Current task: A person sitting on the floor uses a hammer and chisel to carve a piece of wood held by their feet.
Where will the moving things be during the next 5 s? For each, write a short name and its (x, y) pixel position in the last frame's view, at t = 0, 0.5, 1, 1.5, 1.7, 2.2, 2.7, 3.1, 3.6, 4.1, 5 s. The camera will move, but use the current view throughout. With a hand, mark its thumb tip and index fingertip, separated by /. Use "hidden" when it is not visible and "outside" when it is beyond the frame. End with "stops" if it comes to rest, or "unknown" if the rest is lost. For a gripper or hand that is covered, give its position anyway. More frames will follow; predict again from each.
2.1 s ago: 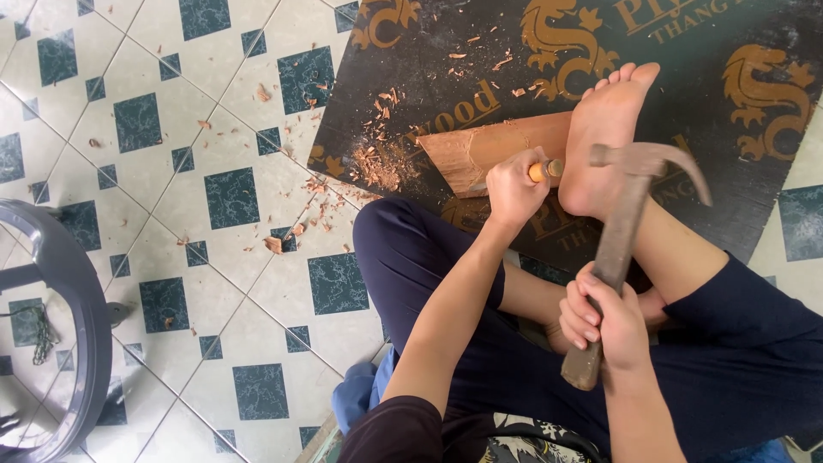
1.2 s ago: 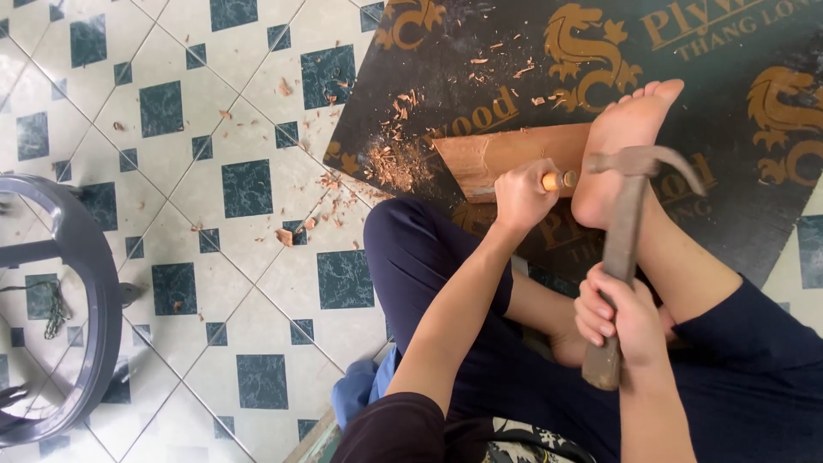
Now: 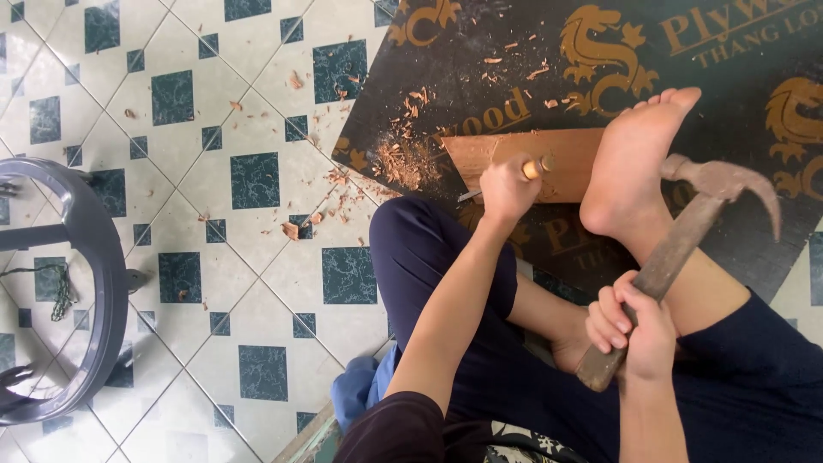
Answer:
claw hammer with wooden handle: (671, 251) (674, 264) (667, 264) (665, 260) (683, 261) (638, 247) (604, 254) (614, 253) (659, 249) (741, 271) (684, 257)
chisel with light wooden handle: (509, 177) (544, 195) (533, 191) (533, 189) (533, 188) (521, 187) (517, 187) (531, 182) (534, 183) stops
left hand: (532, 169)/(528, 178) (570, 188)/(570, 196) (557, 163)/(556, 189) (557, 164)/(554, 189) (555, 161)/(551, 188) (543, 169)/(538, 189) (539, 179)/(541, 188) (558, 172)/(556, 187) (555, 179)/(558, 188) stops
right hand: (615, 285)/(622, 302) (625, 302)/(631, 317) (616, 304)/(625, 321) (616, 303)/(627, 324) (617, 308)/(627, 329) (585, 301)/(590, 310) (574, 299)/(578, 307) (585, 296)/(597, 312) (612, 294)/(622, 313) (649, 305)/(658, 327) (610, 297)/(620, 316)

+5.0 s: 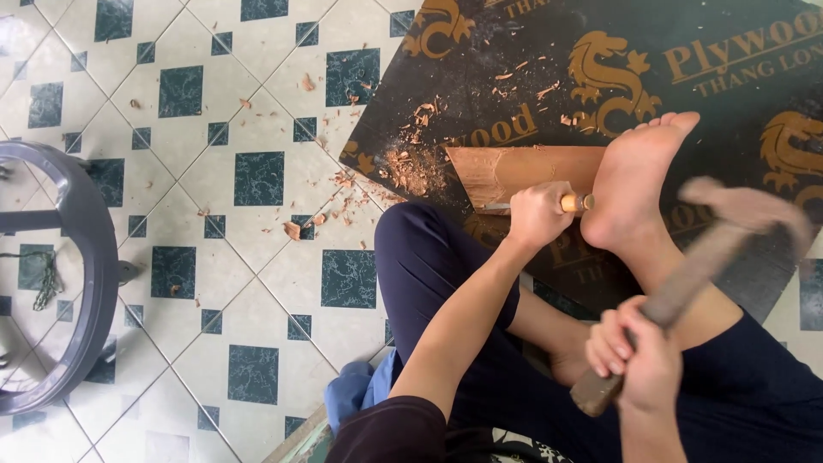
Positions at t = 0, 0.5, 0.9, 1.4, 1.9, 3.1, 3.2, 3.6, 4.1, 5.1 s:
claw hammer with wooden handle: (692, 277) (671, 279) (660, 276) (668, 281) (620, 277) (615, 276) (644, 274) (645, 265) (676, 305) (627, 261)
chisel with light wooden handle: (540, 205) (539, 204) (538, 206) (535, 212) (529, 213) (535, 200) (536, 199) (533, 190) (530, 188) (536, 192)
left hand: (561, 200)/(561, 210) (562, 202)/(563, 210) (563, 201)/(562, 211) (562, 202)/(559, 212) (561, 202)/(555, 213) (568, 194)/(562, 204) (569, 188)/(560, 202) (556, 183)/(554, 197) (558, 180)/(554, 193) (559, 189)/(557, 191)
right hand: (617, 313)/(626, 332) (602, 315)/(609, 333) (611, 311)/(615, 323) (601, 306)/(612, 325) (584, 307)/(593, 318) (590, 308)/(603, 329) (605, 311)/(614, 325) (605, 308)/(616, 328) (652, 301)/(656, 326) (586, 290)/(588, 308)

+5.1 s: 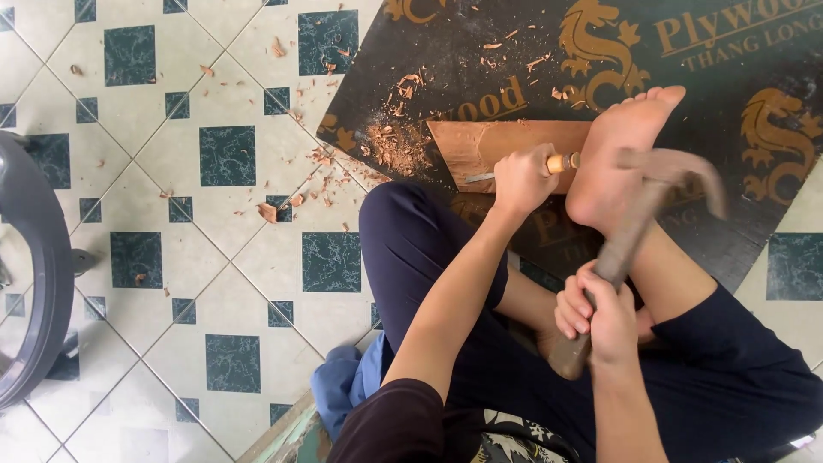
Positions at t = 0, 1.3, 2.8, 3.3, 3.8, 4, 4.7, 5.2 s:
claw hammer with wooden handle: (622, 242) (629, 240) (647, 235) (644, 236) (609, 235) (604, 235) (611, 233) (608, 227)
chisel with light wooden handle: (525, 170) (526, 167) (531, 166) (531, 164) (523, 165) (522, 164) (517, 161) (511, 160)
left hand: (548, 166)/(546, 168) (547, 163)/(548, 171) (555, 165)/(549, 170) (562, 157)/(556, 172) (551, 162)/(549, 169) (548, 159)/(546, 165) (543, 159)/(540, 162) (539, 159)/(534, 158)
right hand: (581, 272)/(583, 290) (589, 272)/(595, 289) (602, 278)/(605, 279) (606, 272)/(609, 282) (578, 275)/(586, 284) (575, 276)/(584, 283) (574, 269)/(579, 278) (572, 263)/(580, 277)

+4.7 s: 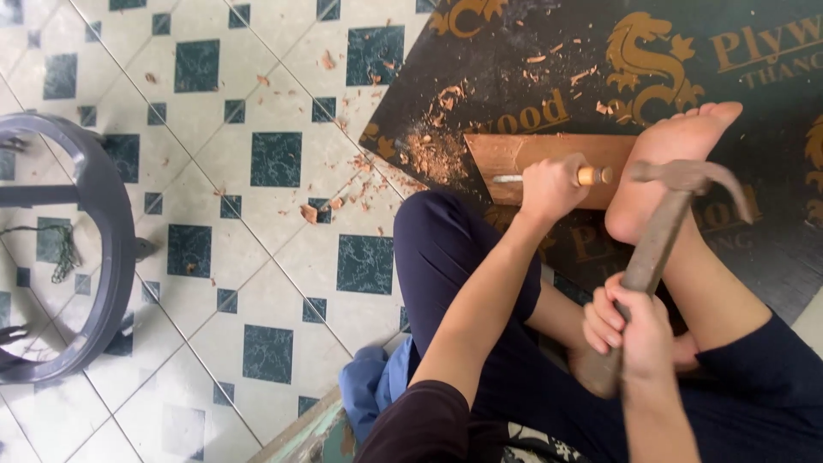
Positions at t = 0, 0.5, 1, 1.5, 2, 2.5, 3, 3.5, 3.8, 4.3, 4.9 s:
claw hammer with wooden handle: (649, 255) (647, 248) (639, 249) (658, 244) (670, 253) (704, 254) (712, 265) (631, 248) (691, 244) (766, 279) (731, 263)
left hand: (581, 176)/(577, 179) (577, 176)/(571, 175) (571, 171)/(566, 179) (569, 173)/(564, 179) (566, 173)/(562, 179) (564, 176)/(561, 181) (566, 182)/(562, 186) (571, 181)/(565, 181) (564, 180)/(560, 181) (560, 179)/(557, 181) (587, 177)/(581, 183)
right hand: (608, 290)/(613, 299) (606, 283)/(615, 298) (607, 281)/(611, 295) (623, 282)/(632, 291) (635, 289)/(643, 301) (646, 283)/(653, 296) (674, 299)/(672, 306) (603, 285)/(611, 298) (641, 277)/(650, 300) (708, 290)/(704, 303) (680, 302)/(685, 309)

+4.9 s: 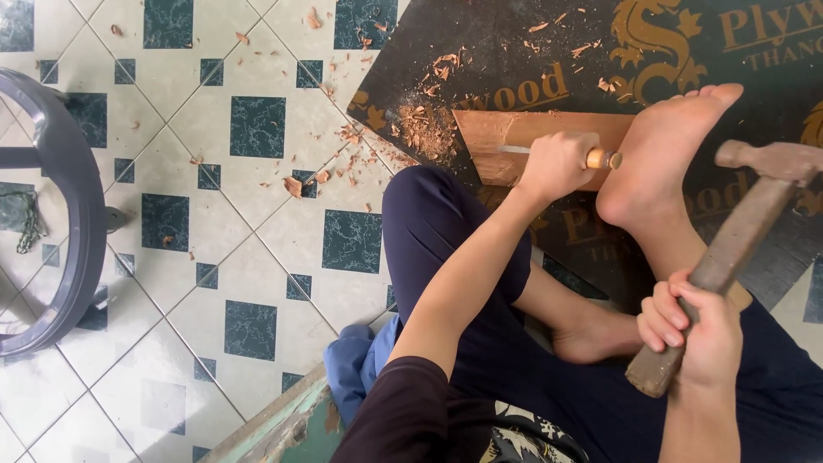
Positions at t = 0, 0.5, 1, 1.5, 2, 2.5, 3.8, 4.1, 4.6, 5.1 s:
claw hammer with wooden handle: (728, 251) (679, 237) (646, 236) (624, 227) (739, 249) (676, 229) (653, 258) (665, 256) (683, 239) (673, 240)
chisel with light wooden handle: (561, 154) (551, 153) (535, 157) (516, 151) (559, 152) (552, 152) (566, 165) (560, 158) (555, 156) (546, 158)
left hand: (585, 157)/(579, 163) (578, 151)/(569, 157) (565, 163)/(559, 160) (547, 156)/(541, 154) (586, 152)/(583, 159) (578, 152)/(575, 157) (603, 166)/(590, 174) (586, 158)/(580, 164) (592, 159)/(574, 167) (575, 162)/(569, 167)
right hand: (673, 288)/(677, 295) (634, 262)/(639, 276) (605, 261)/(607, 273) (597, 261)/(603, 274) (666, 289)/(665, 292) (632, 266)/(638, 278) (618, 279)/(620, 303) (628, 278)/(629, 302) (625, 269)/(633, 288) (618, 273)/(625, 286)

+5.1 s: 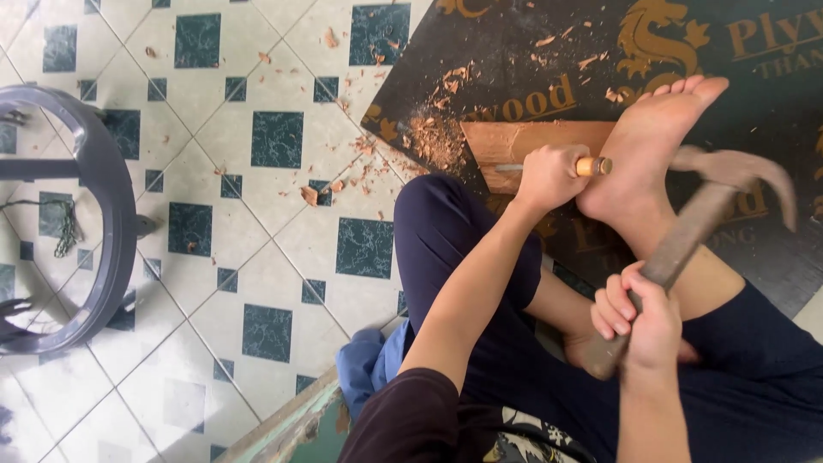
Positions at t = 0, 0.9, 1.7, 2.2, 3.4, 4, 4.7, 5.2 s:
claw hammer with wooden handle: (675, 247) (658, 242) (692, 251) (629, 239) (640, 243) (626, 246) (626, 240) (662, 240)
chisel with light wooden handle: (553, 167) (549, 167) (546, 165) (542, 165) (539, 161) stops
left hand: (582, 171)/(576, 176) (581, 173)/(574, 171) (579, 164)/(566, 172) (575, 165)/(565, 172) (570, 170)/(564, 164) (570, 170)/(566, 165) (562, 165)/(557, 170) (560, 164)/(557, 169)
right hand: (622, 280)/(628, 292) (614, 273)/(618, 287) (645, 276)/(649, 290) (605, 271)/(617, 285) (606, 266)/(613, 280) (594, 268)/(601, 283) (601, 268)/(610, 278) (628, 267)/(636, 281)

